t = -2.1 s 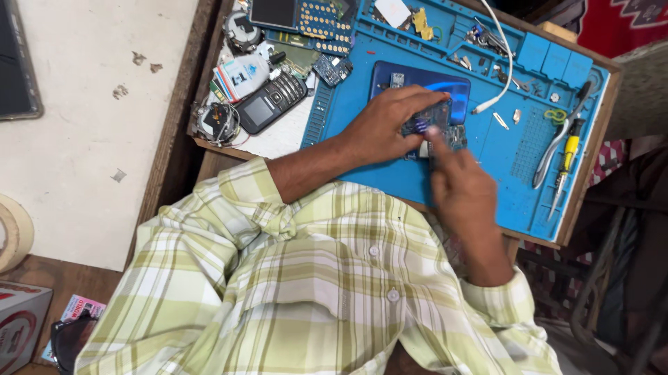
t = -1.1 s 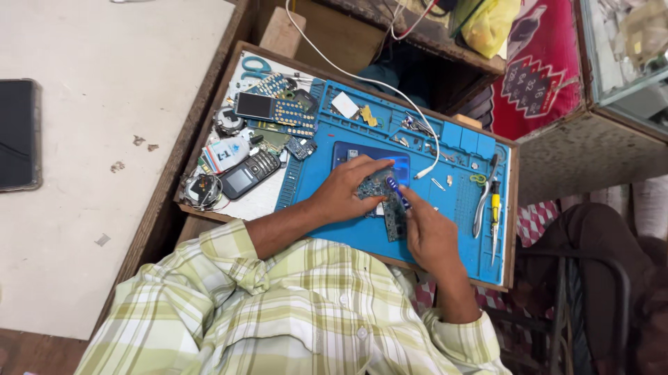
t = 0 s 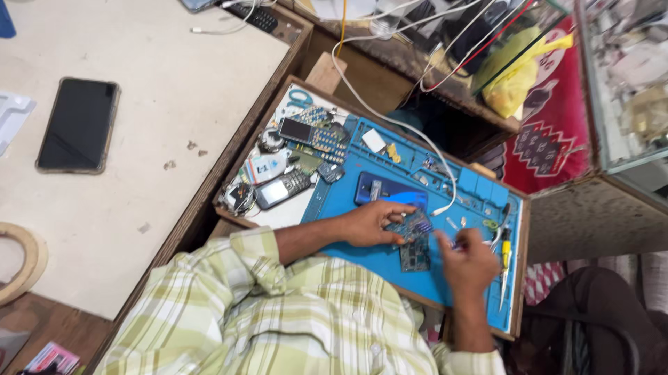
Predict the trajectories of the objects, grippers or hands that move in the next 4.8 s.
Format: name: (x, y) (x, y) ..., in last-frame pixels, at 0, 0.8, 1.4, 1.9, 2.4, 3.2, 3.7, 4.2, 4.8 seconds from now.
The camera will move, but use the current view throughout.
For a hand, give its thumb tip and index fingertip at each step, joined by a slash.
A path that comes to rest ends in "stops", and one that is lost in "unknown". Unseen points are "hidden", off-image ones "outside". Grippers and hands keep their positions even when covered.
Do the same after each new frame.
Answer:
dark circuit board: (413, 239) (405, 240) (405, 243) (403, 240) (391, 236) (393, 239) (406, 242) (405, 237) (409, 242)
pink and blue toothbrush: (447, 241) (429, 246) (434, 248) (425, 255) (412, 245) (410, 243) (437, 245) (429, 242) (438, 243)
left hand: (399, 243)/(417, 212) (393, 245)/(411, 211) (396, 242)/(406, 219) (395, 259)/(406, 235) (380, 244)/(390, 223) (382, 254)/(393, 229) (400, 257)/(412, 231) (395, 260)/(407, 233) (401, 256)/(413, 230)
right hand: (431, 233)/(452, 241) (412, 238)/(438, 243) (421, 242)/(449, 241) (406, 246)/(433, 241) (402, 236)/(428, 231) (396, 247)/(423, 240) (413, 244)/(447, 244) (406, 242)/(436, 240) (440, 231)/(499, 215)

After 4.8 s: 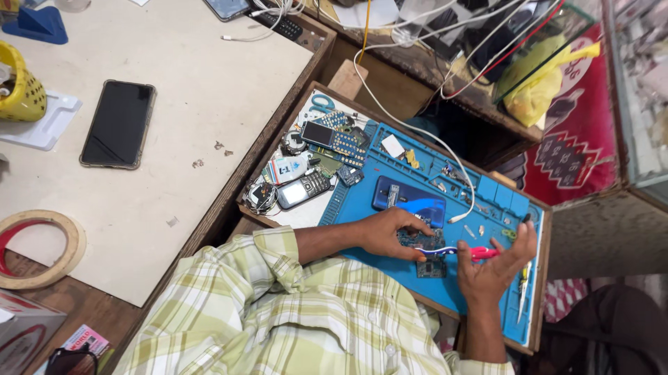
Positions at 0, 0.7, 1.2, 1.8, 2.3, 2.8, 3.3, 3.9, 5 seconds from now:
pink and blue toothbrush: (457, 251) (458, 236) (455, 238) (454, 233) (445, 234) (448, 237) (447, 234) (447, 232) (440, 238)
right hand: (459, 239)/(521, 225) (502, 238)/(499, 233) (501, 238)/(502, 238) (490, 237)/(494, 230) (468, 237)/(482, 226) (472, 239)/(488, 225) (469, 237)/(486, 223) (457, 241)/(479, 220) (456, 240)/(470, 224)

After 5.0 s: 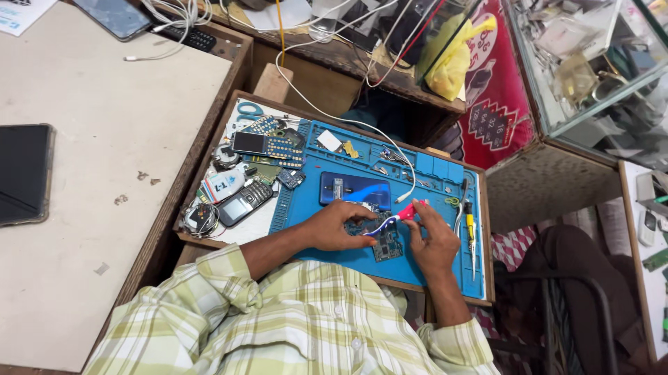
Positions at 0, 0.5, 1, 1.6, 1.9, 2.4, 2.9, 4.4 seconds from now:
dark circuit board: (379, 233) (378, 232) (374, 233) (369, 233) (367, 234) (378, 232) (377, 229) (382, 220)
pink and blue toothbrush: (391, 220) (389, 219) (388, 234) (377, 240) (380, 241) (401, 233) (405, 233) (399, 219)
left hand: (372, 246)/(378, 222) (369, 245)/(375, 221) (364, 253)/(373, 228) (357, 253)/(364, 228) (357, 250)/(364, 226) (375, 247)/(382, 219) (378, 245)/(382, 212) (376, 223)/(381, 185)
right hand: (406, 218)/(415, 201) (399, 220)/(413, 198) (394, 235)/(401, 205) (372, 253)/(395, 239) (373, 238)/(398, 242) (396, 227)/(412, 216) (388, 227)/(414, 220) (398, 218)/(405, 219)

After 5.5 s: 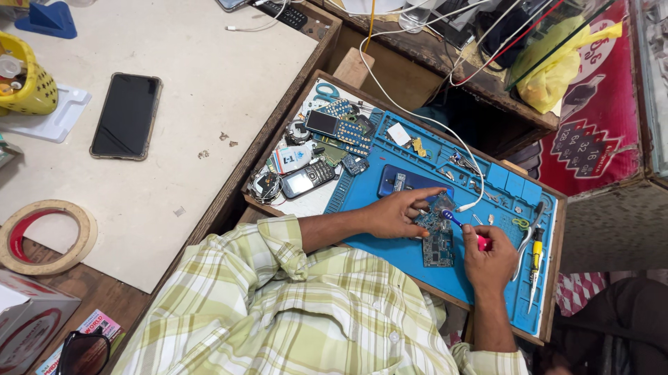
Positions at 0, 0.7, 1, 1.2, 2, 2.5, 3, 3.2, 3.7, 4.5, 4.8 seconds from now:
dark circuit board: (437, 231) (436, 232) (437, 232) (437, 228) (435, 239) (436, 236) (434, 240) (434, 242) (430, 224) (421, 236) (416, 237)
pink and blue toothbrush: (466, 229) (472, 228) (461, 230) (452, 233) (459, 239) (455, 236) (447, 239) (444, 240) (442, 237) (430, 239) (451, 231)
left hand: (425, 237)/(446, 188) (421, 239)/(449, 194) (422, 242)/(449, 194) (425, 234)/(444, 183) (416, 246)/(438, 199) (421, 238)/(442, 199) (422, 239)/(445, 203) (423, 243)/(445, 214) (425, 219)/(437, 182) (404, 247)/(431, 194) (393, 240)/(421, 195)
right hand: (465, 225)/(475, 231) (470, 226)/(480, 231) (461, 229)/(472, 231) (450, 232)/(465, 234) (456, 239)/(472, 244) (451, 235)/(467, 236) (446, 238)/(464, 236) (443, 238)/(460, 237) (439, 238)/(456, 233) (428, 243)/(451, 238) (446, 230)/(467, 232)

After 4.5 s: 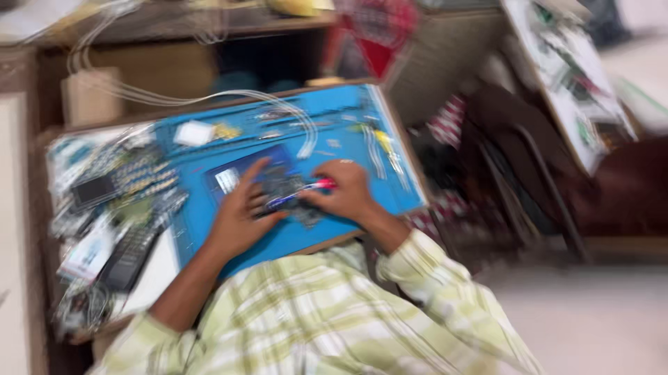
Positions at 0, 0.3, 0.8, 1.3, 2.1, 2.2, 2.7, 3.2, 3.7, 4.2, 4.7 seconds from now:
dark circuit board: (289, 198) (290, 200) (295, 201) (301, 201) (302, 196) (304, 195) (293, 195) (295, 199) (300, 201) (295, 198) (299, 191)
pink and blue toothbrush: (301, 193) (308, 174) (313, 178) (319, 175) (326, 180) (339, 164) (313, 190) (306, 188) (315, 177) (312, 184) (328, 160)
left hand: (284, 219)/(266, 158) (274, 219)/(263, 163) (277, 220)/(265, 165) (287, 221)/(279, 169) (288, 213)/(280, 157) (290, 212)/(282, 156) (288, 208)/(267, 154) (280, 210)/(266, 161) (283, 213)/(276, 168) (283, 206)/(270, 160) (295, 208)/(288, 156)
right hand: (301, 198)/(315, 178) (302, 177)/(321, 164) (308, 182)/(326, 171) (314, 178)/(332, 166) (321, 179)/(337, 167) (331, 163)/(347, 157) (308, 194)/(324, 176) (305, 192)/(324, 178) (311, 179)/(329, 168) (309, 187)/(326, 174) (324, 159)/(336, 155)

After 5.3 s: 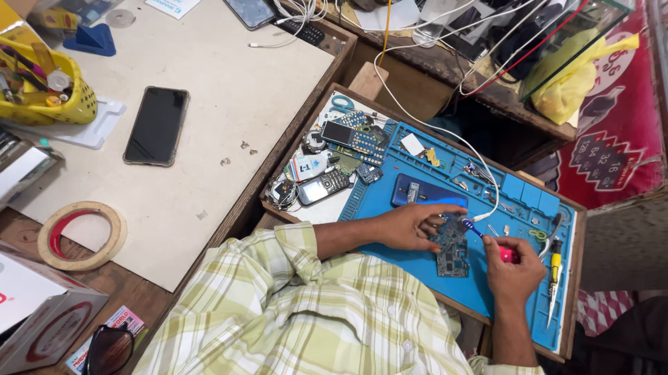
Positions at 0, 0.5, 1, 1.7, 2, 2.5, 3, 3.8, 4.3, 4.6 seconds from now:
pink and blue toothbrush: (488, 241) (491, 235) (478, 247) (483, 241) (473, 244) (477, 250) (472, 251) (464, 256) stops
left hand: (434, 251)/(466, 209) (438, 252)/(470, 207) (437, 254)/(461, 207) (445, 242)/(462, 205) (445, 239)/(462, 204) (446, 240)/(462, 204) (443, 249)/(463, 214) (435, 257)/(458, 238) (443, 251)/(448, 226) (443, 255)/(452, 232)
right hand: (488, 235)/(497, 240) (489, 233)/(500, 237) (474, 244)/(490, 243) (480, 237)/(495, 240) (472, 241)/(488, 240) (469, 245)/(486, 245) (465, 249)/(484, 246) (457, 255)/(480, 247) (464, 252)/(486, 247) (458, 252)/(480, 246)

